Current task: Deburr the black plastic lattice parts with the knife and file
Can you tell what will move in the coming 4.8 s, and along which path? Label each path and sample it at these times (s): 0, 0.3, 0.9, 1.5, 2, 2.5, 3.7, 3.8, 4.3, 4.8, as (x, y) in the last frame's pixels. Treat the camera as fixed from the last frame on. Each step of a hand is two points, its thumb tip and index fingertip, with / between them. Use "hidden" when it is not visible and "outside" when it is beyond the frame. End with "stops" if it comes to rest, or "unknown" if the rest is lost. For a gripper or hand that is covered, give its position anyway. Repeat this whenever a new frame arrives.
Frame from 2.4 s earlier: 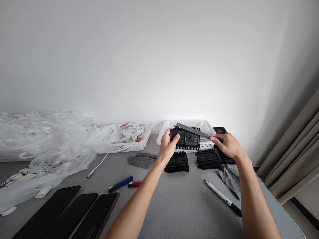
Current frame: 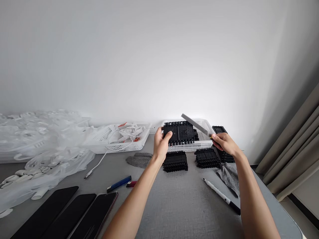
flat metal file with black and yellow handle: (202, 129) (199, 130) (198, 132) (200, 131) (204, 131) (206, 127) (203, 120) (203, 120) (197, 120) (197, 120)
black plastic lattice panel: (178, 133) (179, 132) (179, 134) (180, 135) (181, 136) (181, 135) (187, 146) (187, 146) (185, 148) (184, 143)
left hand: (173, 131)/(170, 129) (173, 131)/(171, 128) (173, 131)/(170, 129) (174, 133)/(172, 131) (175, 134)/(173, 132) (175, 133)/(173, 130) (188, 138)/(185, 134) (187, 137)/(184, 134) (182, 133)/(181, 140) (184, 137)/(180, 131)
right hand: (210, 135)/(219, 147) (209, 135)/(217, 148) (206, 137)/(215, 146) (207, 137)/(213, 144) (211, 136)/(218, 144) (213, 133)/(220, 143) (195, 135)/(198, 137) (195, 134)/(198, 137) (191, 136)/(193, 138) (198, 131)/(204, 142)

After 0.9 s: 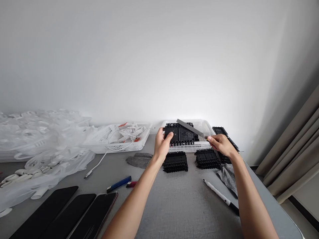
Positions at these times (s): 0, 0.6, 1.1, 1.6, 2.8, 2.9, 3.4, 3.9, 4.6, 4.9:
flat metal file with black and yellow handle: (199, 133) (201, 132) (205, 131) (206, 128) (204, 120) (204, 120) (197, 121) (197, 120) (182, 133) (181, 133)
black plastic lattice panel: (179, 134) (180, 135) (181, 136) (182, 135) (187, 147) (187, 147) (185, 149) (184, 144) (181, 142) (181, 142)
left hand: (173, 132)/(171, 129) (175, 134)/(172, 131) (176, 135)/(174, 133) (175, 134)/(173, 131) (188, 138)/(186, 135) (188, 138)/(185, 134) (182, 134)/(182, 140) (184, 137)/(180, 131) (179, 134)/(176, 131) (178, 135)/(175, 131)
right hand: (206, 138)/(215, 147) (207, 137)/(213, 145) (211, 136)/(219, 144) (214, 134)/(220, 144) (196, 136)/(198, 137) (196, 135)/(198, 137) (192, 137)/(194, 139) (199, 132)/(204, 142) (187, 140)/(196, 151) (188, 140)/(196, 150)

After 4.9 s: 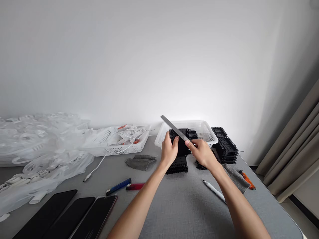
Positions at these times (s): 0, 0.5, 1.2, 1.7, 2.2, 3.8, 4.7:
flat metal file with black and yellow handle: (180, 134) (186, 130) (192, 124) (195, 123) (200, 121) (200, 121) (190, 137)
black plastic lattice panel: (180, 143) (179, 142) (182, 143) (188, 146) (191, 146) (184, 141) (182, 139)
left hand: (177, 136)/(174, 133) (176, 136)/(172, 133) (179, 136)/(175, 128) (184, 141)/(183, 135) (188, 144)/(189, 139) (182, 139)/(180, 137) (179, 138)/(177, 136)
right hand: (187, 141)/(195, 151) (191, 139)/(197, 150) (195, 133)/(201, 145) (195, 134)/(206, 144) (196, 133)/(205, 141) (203, 131)/(206, 140) (198, 140)/(202, 146)

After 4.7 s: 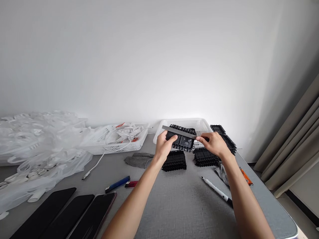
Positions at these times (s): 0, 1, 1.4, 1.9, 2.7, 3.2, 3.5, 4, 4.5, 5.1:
flat metal file with black and yellow handle: (188, 135) (195, 133) (197, 133) (199, 126) (195, 121) (195, 119) (198, 118) (204, 122) (201, 120) (186, 129)
black plastic lattice panel: (180, 137) (177, 136) (176, 136) (176, 135) (184, 139) (183, 139) (182, 138) (182, 137) (186, 149) (178, 140)
left hand: (177, 136)/(176, 134) (174, 135)/(173, 133) (174, 134)/(172, 133) (174, 134)/(172, 131) (178, 132)/(178, 134) (176, 132)/(177, 134) (172, 131)/(175, 134) (170, 132)/(169, 131) (188, 140)/(185, 136) (177, 134)/(174, 133)
right hand: (196, 137)/(200, 143) (202, 136)/(205, 142) (203, 136)/(208, 143) (206, 131)/(208, 141) (196, 130)/(207, 141) (195, 131)/(205, 140) (195, 130)/(199, 139) (196, 135)/(202, 134) (197, 131)/(201, 136) (193, 133)/(200, 146)

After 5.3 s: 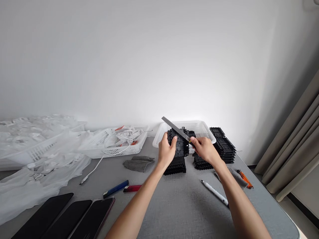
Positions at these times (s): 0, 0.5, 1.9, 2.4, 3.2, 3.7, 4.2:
flat metal file with black and yellow handle: (182, 134) (183, 134) (182, 133) (190, 123) (197, 123) (191, 124) (195, 123)
left hand: (176, 136)/(173, 136) (174, 134)/(170, 133) (171, 134)/(167, 132) (170, 133)/(168, 132) (181, 140)/(179, 133) (174, 136)/(172, 131) (180, 137)/(180, 133)
right hand: (191, 136)/(198, 150) (188, 138)/(192, 152) (188, 137)/(191, 152) (192, 133)/(192, 143) (190, 135)/(196, 140) (185, 143)/(192, 142) (188, 142)/(195, 140)

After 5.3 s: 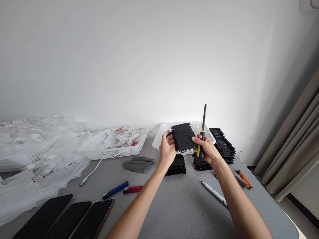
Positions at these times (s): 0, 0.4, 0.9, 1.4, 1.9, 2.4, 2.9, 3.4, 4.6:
flat metal file with black and yellow handle: (203, 129) (208, 127) (207, 127) (211, 125) (212, 123) (187, 140) (187, 139) (188, 137) (200, 129)
black plastic lattice panel: (183, 137) (188, 138) (181, 145) (185, 140) (186, 138) (179, 130) (181, 129) (180, 128) (176, 129)
left hand: (180, 141)/(171, 131) (179, 136)/(180, 134) (175, 134)/(178, 135) (181, 139)/(178, 132) (179, 138)/(177, 135) (172, 134)/(169, 131) (175, 136)/(173, 127) (174, 135)/(172, 126) (171, 133)/(165, 129)
right hand: (192, 137)/(201, 140) (195, 135)/(204, 139) (192, 142)/(203, 143) (193, 139)/(204, 142) (200, 133)/(206, 139) (194, 145)/(196, 150) (195, 141)/(197, 149) (195, 140)/(200, 148) (205, 133)/(206, 144)

